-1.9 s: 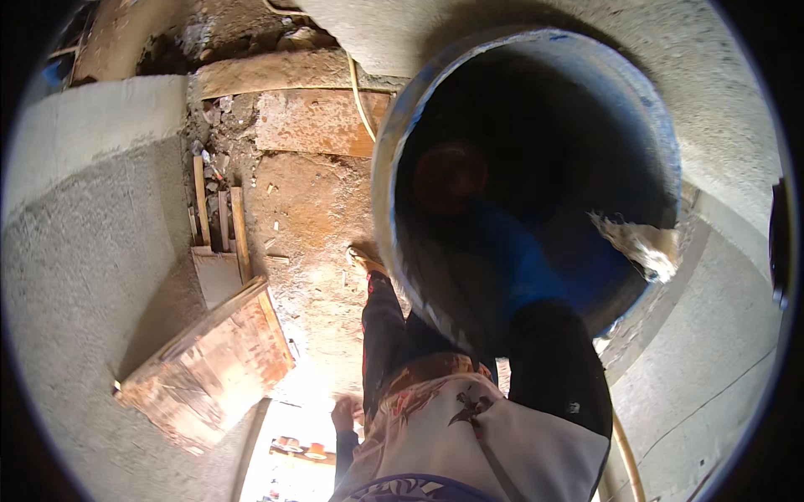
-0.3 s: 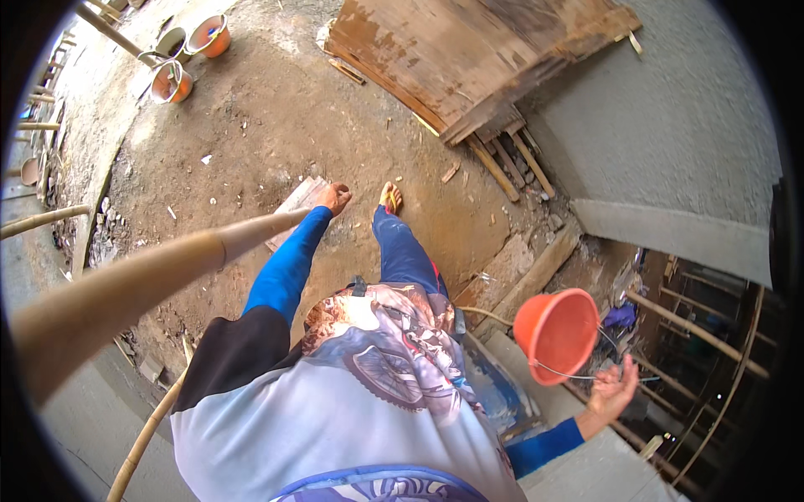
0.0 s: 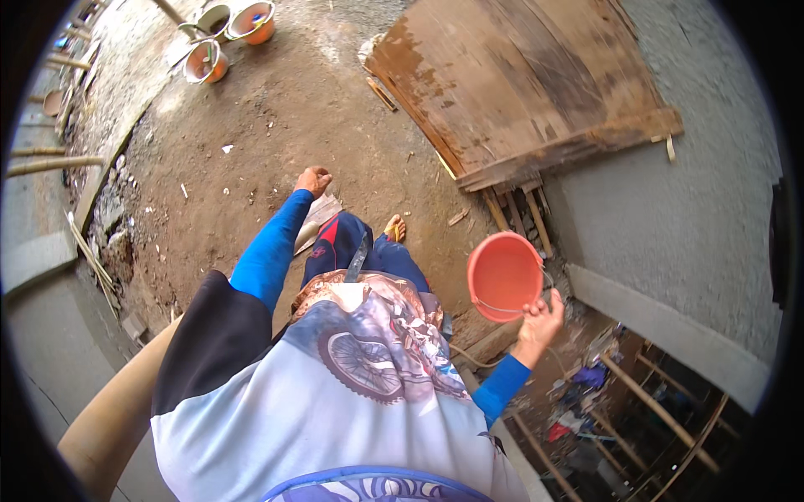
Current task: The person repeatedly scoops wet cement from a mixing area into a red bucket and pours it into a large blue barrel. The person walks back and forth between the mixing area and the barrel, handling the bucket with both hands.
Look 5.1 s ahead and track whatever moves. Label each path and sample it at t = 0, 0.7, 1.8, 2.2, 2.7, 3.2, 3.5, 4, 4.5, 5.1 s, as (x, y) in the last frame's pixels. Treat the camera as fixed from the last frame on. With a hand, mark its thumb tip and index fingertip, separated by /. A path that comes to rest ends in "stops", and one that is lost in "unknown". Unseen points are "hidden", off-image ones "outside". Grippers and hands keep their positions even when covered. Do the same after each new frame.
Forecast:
red-orange plastic bucket: (505, 276) (396, 12) outside outside outside outside outside outside outside outside
left hand: (329, 175)/(326, 173) (217, 131)/(215, 138) outside outside outside unknown
right hand: (557, 292)/(553, 286) outside outside outside outside unknown

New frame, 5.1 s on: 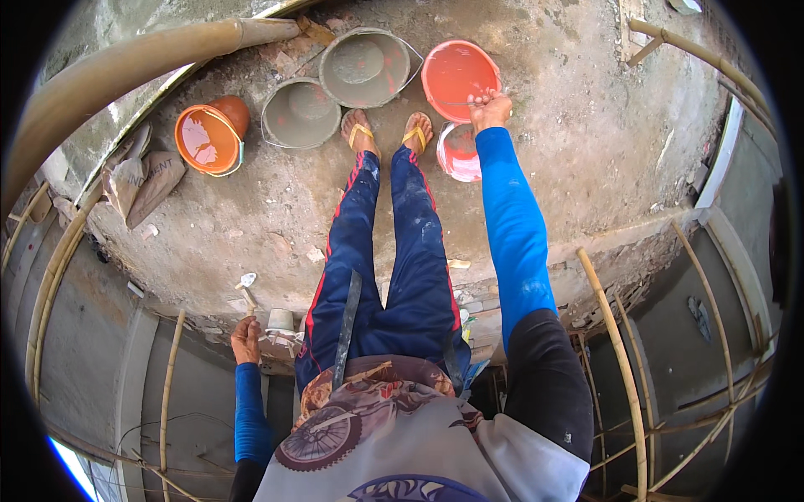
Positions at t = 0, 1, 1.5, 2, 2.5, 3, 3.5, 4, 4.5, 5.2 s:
pink cement-stained bucket: (461, 152) (461, 152) (461, 152) (461, 152) (457, 170) (523, 243) (431, 200) (302, 383) (348, 410) (365, 419)
left hand: (258, 324)/(258, 322) (305, 331)/(304, 327) (299, 318)/(299, 315) (287, 320)/(287, 319) (289, 315)/(289, 315) (349, 335)/(351, 331) (395, 333)/(395, 328) (354, 395)/(354, 386) (368, 410)/(367, 408) (375, 418)/(377, 419)
right hand: (494, 94)/(491, 93) (475, 101)/(474, 99) (475, 104)/(473, 98) (476, 141)/(490, 128) (490, 161)/(492, 147) (548, 233)/(562, 217) (484, 175)/(481, 143) (304, 387)/(290, 380) (331, 408)/(325, 404) (347, 418)/(346, 416)

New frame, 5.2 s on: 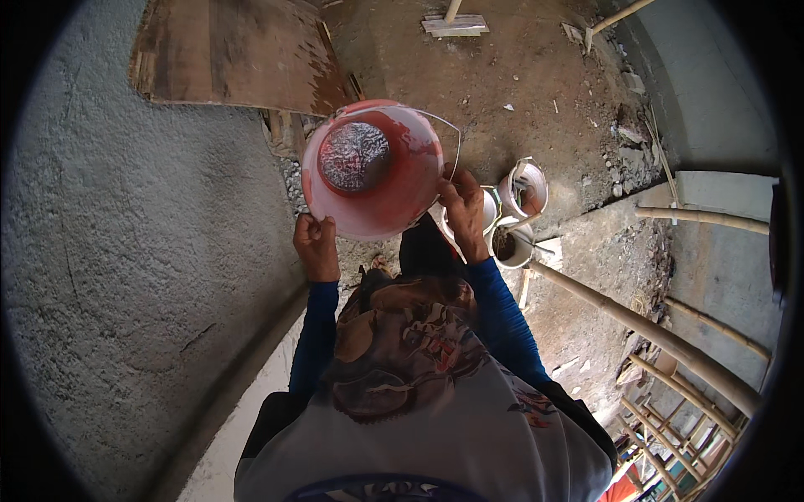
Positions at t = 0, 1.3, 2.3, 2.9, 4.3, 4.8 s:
pink cement-stained bucket: (372, 169) outside outside outside outside outside
left hand: (331, 217)/(321, 231) outside outside outside outside outside
right hand: (445, 184)/(447, 166) outside outside outside outside outside

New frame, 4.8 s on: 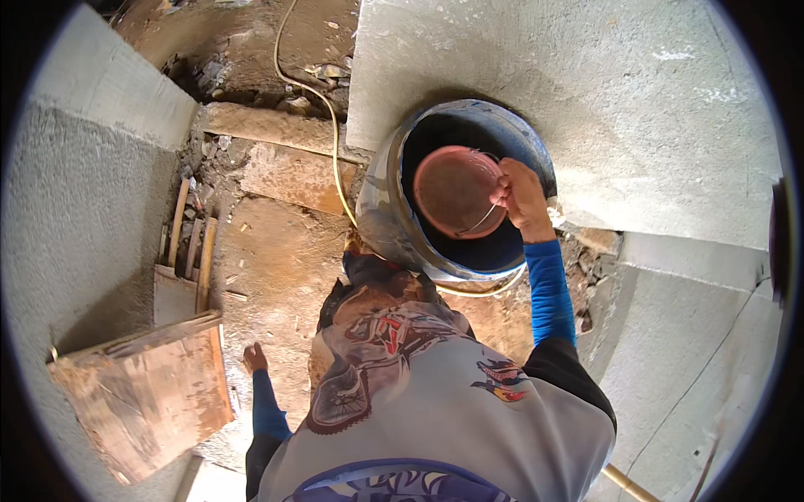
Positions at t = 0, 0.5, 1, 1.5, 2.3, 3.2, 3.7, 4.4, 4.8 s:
pink cement-stained bucket: (459, 192) (504, 174) (413, 185) (192, 336) (194, 449) outside outside outside outside
left hand: (258, 341)/(255, 345) (332, 364)/(328, 366) (349, 380)/(348, 382) (314, 414)/(318, 414) (311, 472)/(316, 467) (306, 501)/(311, 498) outside outside outside
right hand: (505, 163)/(502, 164) (624, 91)/(601, 85) outside (119, 316)/(127, 302) (159, 455)/(161, 445) outside/(191, 499) outside outside outside

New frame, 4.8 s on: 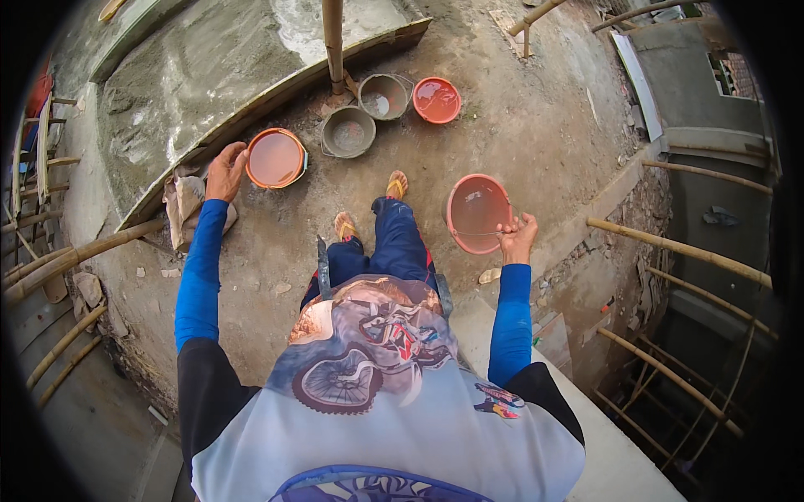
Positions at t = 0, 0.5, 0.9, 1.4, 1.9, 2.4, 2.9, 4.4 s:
pink cement-stained bucket: (479, 213) (469, 47) (441, 23) (420, 38) (409, 45) (406, 48) (405, 51) (413, 61)
left hand: (245, 155)/(241, 148) outside outside outside outside outside outside (373, 90)/(378, 102)
right hand: (524, 212)/(518, 216) (493, 63)/(490, 64) (453, 36)/(452, 38) (428, 47)/(425, 48) (415, 56)/(412, 56) (413, 58)/(408, 57) (416, 61)/(412, 59) (391, 92)/(383, 99)

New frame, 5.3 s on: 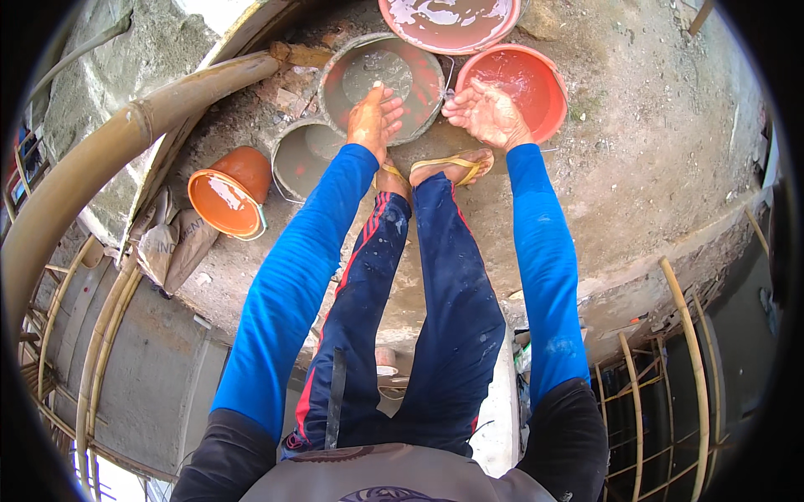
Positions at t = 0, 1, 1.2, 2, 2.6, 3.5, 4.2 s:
left hand: (378, 82)/(392, 92) (219, 207)/(258, 166) (245, 270)/(255, 252) (308, 351)/(286, 333) (348, 346)/(343, 335) (330, 382)/(332, 372) (355, 364)/(364, 355)
right hand: (476, 78)/(460, 99) (456, 480)/(434, 427) (555, 377)/(563, 357) (507, 367)/(512, 340) (486, 358)/(482, 350) (233, 450)/(233, 433) (276, 432)/(279, 414)

